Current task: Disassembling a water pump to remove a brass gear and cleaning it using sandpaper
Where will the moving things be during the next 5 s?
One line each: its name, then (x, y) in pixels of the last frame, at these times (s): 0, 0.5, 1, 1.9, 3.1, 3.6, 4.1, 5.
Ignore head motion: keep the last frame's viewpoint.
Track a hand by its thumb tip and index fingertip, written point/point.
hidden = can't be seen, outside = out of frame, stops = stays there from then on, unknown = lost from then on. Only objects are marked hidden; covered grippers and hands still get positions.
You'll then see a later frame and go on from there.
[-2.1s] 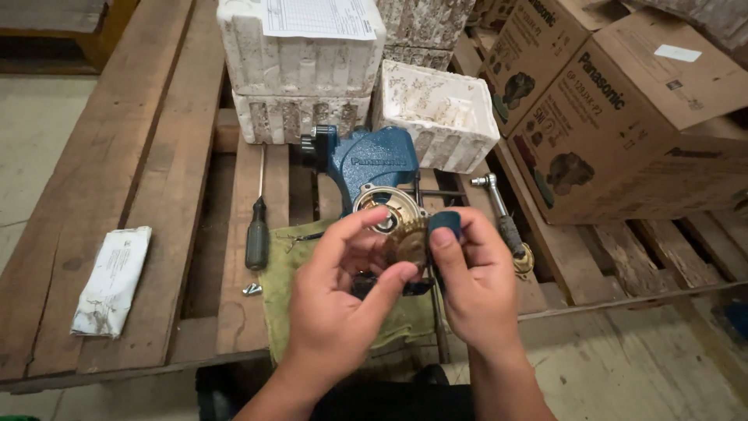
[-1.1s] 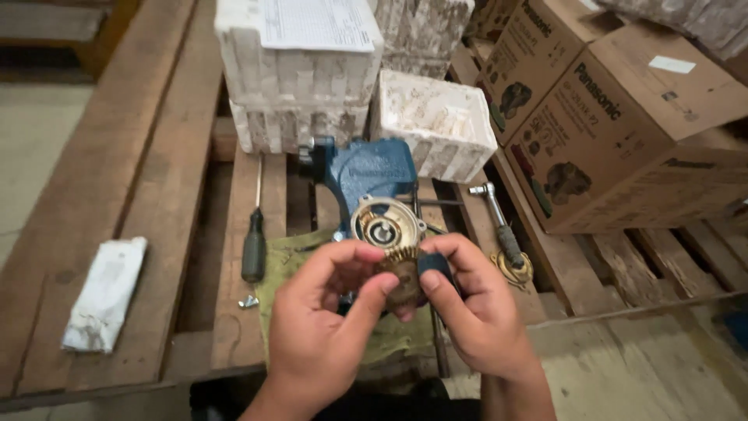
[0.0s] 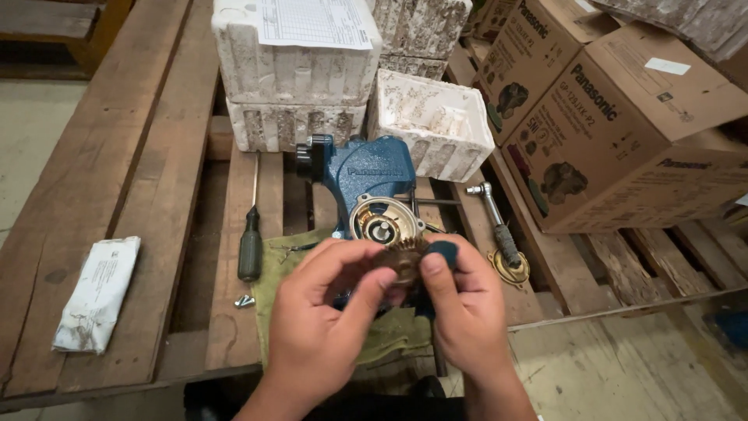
brass toothed gear: (404, 265) (401, 277) (402, 280) (406, 297) (402, 286) (408, 286) (395, 267) (424, 274)
folded blue sandpaper: (439, 260) (435, 273) (434, 268) (429, 270) (432, 272) (445, 255) (465, 268) (421, 276)
left hand: (385, 272)/(385, 253) (386, 277)/(390, 266) (392, 283)/(396, 267) (400, 291)/(401, 271) (396, 287)/(397, 262) (398, 291)/(398, 263) (378, 268)/(380, 248) (396, 287)/(407, 270)
right hand: (427, 262)/(412, 256) (427, 277)/(422, 269) (425, 273)/(421, 285) (423, 270)/(432, 302) (427, 267)/(425, 288) (443, 257)/(428, 288) (468, 256)/(432, 244) (412, 283)/(419, 264)

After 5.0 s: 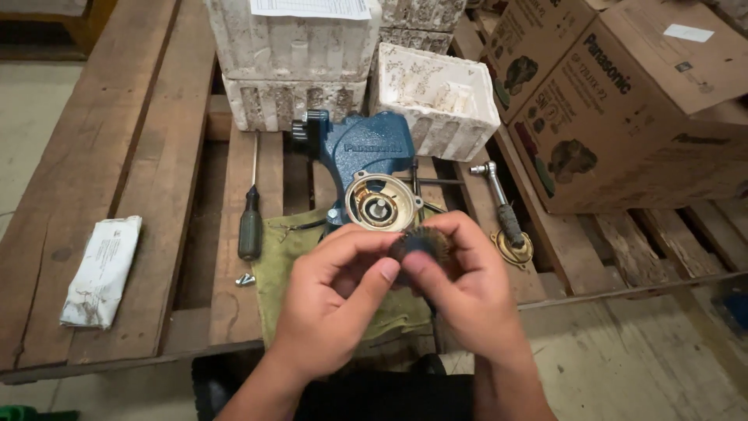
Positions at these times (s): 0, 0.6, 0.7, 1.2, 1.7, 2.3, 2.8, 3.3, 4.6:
brass toothed gear: (421, 250) (414, 258) (413, 263) (434, 260) (422, 268) (402, 277) (392, 274) (383, 251) (399, 255)
folded blue sandpaper: (418, 253) (430, 253) (439, 238) (423, 263) (417, 273) (433, 262) (422, 278) (447, 251) (421, 273)
left hand: (392, 263)/(404, 246) (405, 274)/(412, 258) (406, 274)/(411, 260) (401, 277)/(414, 262) (389, 273)/(406, 263) (386, 276)/(400, 262) (377, 269)/(390, 256) (356, 245)/(365, 227) (377, 263)/(385, 237)
right hand: (409, 260)/(417, 241) (426, 249)/(438, 257) (430, 239)/(443, 259) (414, 263)/(430, 254) (412, 266)/(423, 269) (418, 260)/(426, 270) (409, 271)/(412, 266) (434, 234)/(422, 232) (412, 264)/(402, 243)

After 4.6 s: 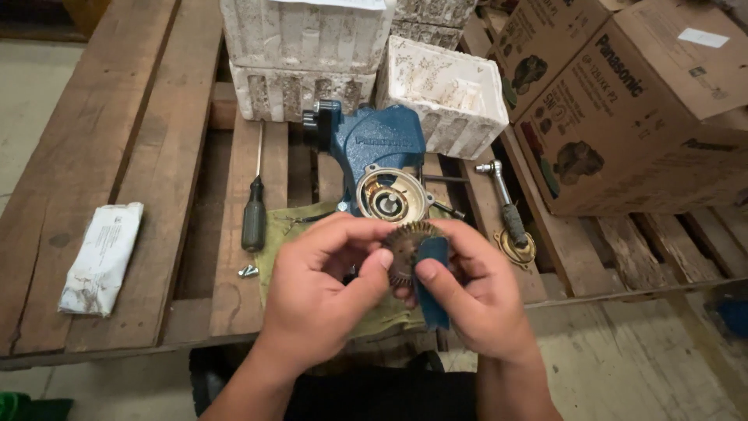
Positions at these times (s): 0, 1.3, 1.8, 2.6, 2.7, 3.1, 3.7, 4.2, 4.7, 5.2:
brass toothed gear: (411, 254) (441, 255) (413, 257) (417, 261) (416, 264) (414, 270) (411, 261) (405, 254) (405, 261) (412, 266)
folded blue sandpaper: (432, 272) (425, 260) (439, 244) (429, 280) (433, 283) (439, 279) (431, 261) (438, 271) (439, 271) (430, 250)
left hand: (390, 260)/(398, 235) (407, 267)/(421, 246) (403, 266)/(414, 242) (396, 263)/(406, 241) (395, 262)/(404, 241) (395, 264)/(405, 248) (403, 270)/(414, 257) (382, 256)/(389, 236) (386, 263)/(397, 244) (402, 278)/(412, 271)
right hand: (424, 262)/(412, 241) (424, 251)/(414, 252) (426, 244)/(412, 254) (426, 259)/(412, 249) (428, 261)/(411, 251) (431, 259)/(415, 261) (413, 254)/(406, 262) (421, 269)/(407, 248) (425, 249)/(418, 263) (411, 258)/(420, 268)

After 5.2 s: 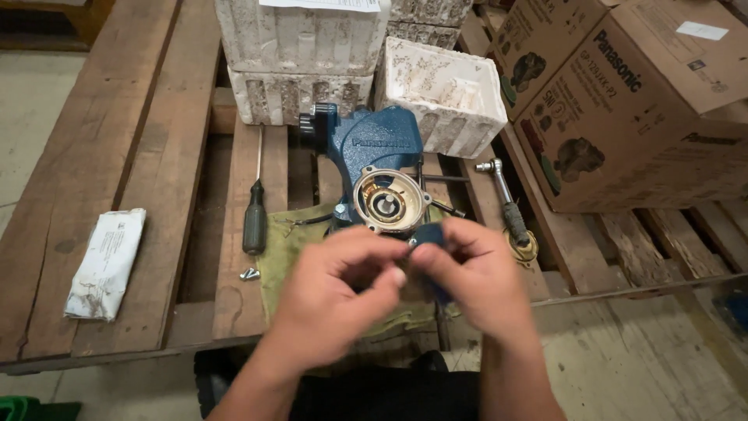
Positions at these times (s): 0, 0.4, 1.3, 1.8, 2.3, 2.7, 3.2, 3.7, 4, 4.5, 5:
brass toothed gear: (411, 264) (412, 255) (426, 253) (409, 257) (416, 262) (414, 257) (415, 265) (413, 267) (409, 260) (412, 261) (406, 253)
folded blue sandpaper: (429, 248) (507, 237) (503, 254) (468, 275) (451, 266) (447, 257) (447, 263) (438, 253) (438, 260) (444, 245) (440, 242)
left hand: (401, 276)/(411, 269) (384, 254)/(386, 207) (403, 261)/(415, 278) (389, 251)/(411, 256) (401, 259)/(420, 269) (402, 259)/(415, 277) (404, 262)/(414, 280) (407, 266)/(411, 283) (398, 257)/(408, 272) (399, 261)/(402, 276) (397, 254)/(403, 272)
right hand: (410, 256)/(420, 266) (498, 225)/(487, 234) (495, 248)/(478, 244) (468, 268)/(483, 255) (444, 256)/(438, 231) (441, 255)/(433, 240) (436, 259)/(432, 252) (431, 249)/(431, 261) (429, 257)/(426, 251) (435, 247)/(428, 250) (434, 240)/(430, 249)

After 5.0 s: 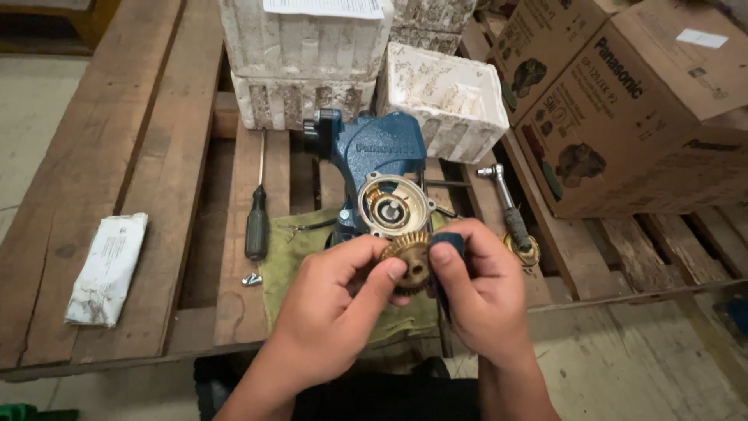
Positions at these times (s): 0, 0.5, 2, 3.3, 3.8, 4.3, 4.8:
folded blue sandpaper: (445, 251) (431, 261) (438, 273) (448, 265) (439, 260) (447, 248) (442, 257)
left hand: (402, 265)/(408, 282) (387, 254)/(389, 243) (396, 253)/(400, 231) (399, 261)/(401, 242) (391, 258)/(394, 238) (405, 269)/(408, 244) (404, 271)/(409, 250)
right hand: (439, 250)/(435, 259) (426, 264)/(416, 245) (432, 270)/(424, 244) (442, 250)/(429, 262) (430, 254)/(424, 283) (438, 247)/(430, 280) (432, 257)/(443, 293)

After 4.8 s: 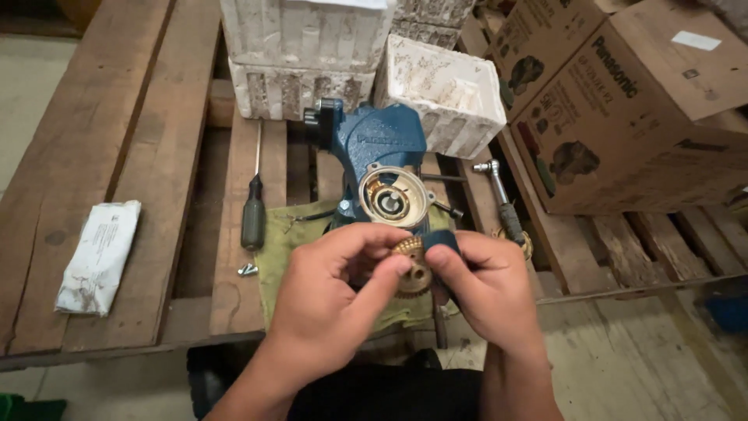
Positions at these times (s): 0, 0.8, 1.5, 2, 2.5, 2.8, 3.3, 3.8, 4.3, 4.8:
brass toothed gear: (413, 267) (427, 271) (413, 246) (425, 254) (406, 254) (403, 254) (406, 264) (409, 285) (390, 252) (405, 248)
folded blue sandpaper: (441, 249) (462, 230) (445, 237) (464, 234) (441, 249) (439, 252) (437, 248) (422, 238) (500, 224) (434, 237)
left hand: (404, 262)/(409, 242) (412, 266)/(415, 242) (408, 255)/(409, 211) (416, 259)/(418, 230) (398, 251)/(404, 229) (397, 255)/(405, 230) (403, 263)/(413, 248) (406, 272)/(416, 271) (380, 250)/(383, 208) (401, 252)/(411, 213)
right hand: (432, 249)/(441, 285) (455, 236)/(463, 271) (438, 248)/(436, 231) (449, 244)/(439, 249) (428, 255)/(425, 251) (427, 255)/(419, 243) (424, 254)/(423, 259) (413, 254)/(426, 279) (496, 241)/(508, 195) (442, 251)/(443, 223)

